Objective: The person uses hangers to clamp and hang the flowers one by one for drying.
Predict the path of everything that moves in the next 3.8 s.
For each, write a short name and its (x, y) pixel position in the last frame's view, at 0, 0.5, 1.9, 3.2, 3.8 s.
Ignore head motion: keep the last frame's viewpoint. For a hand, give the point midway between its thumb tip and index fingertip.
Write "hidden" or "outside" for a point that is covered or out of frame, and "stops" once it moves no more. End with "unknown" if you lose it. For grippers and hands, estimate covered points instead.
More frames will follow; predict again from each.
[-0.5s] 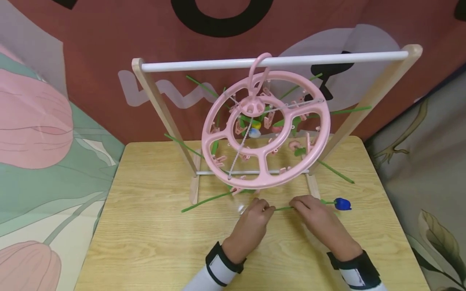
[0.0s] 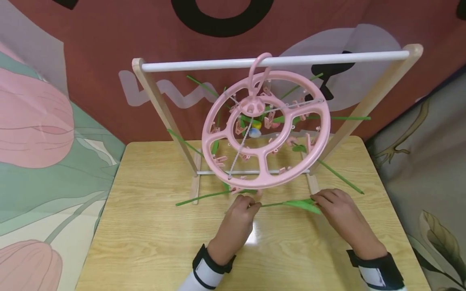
blue artificial tulip with green stem: (291, 204) (283, 207) (265, 200) (260, 195) hidden
left hand: (258, 207) (271, 220) (283, 207) (278, 194) unknown
right hand: (315, 201) (317, 204) (294, 181) (281, 189) unknown

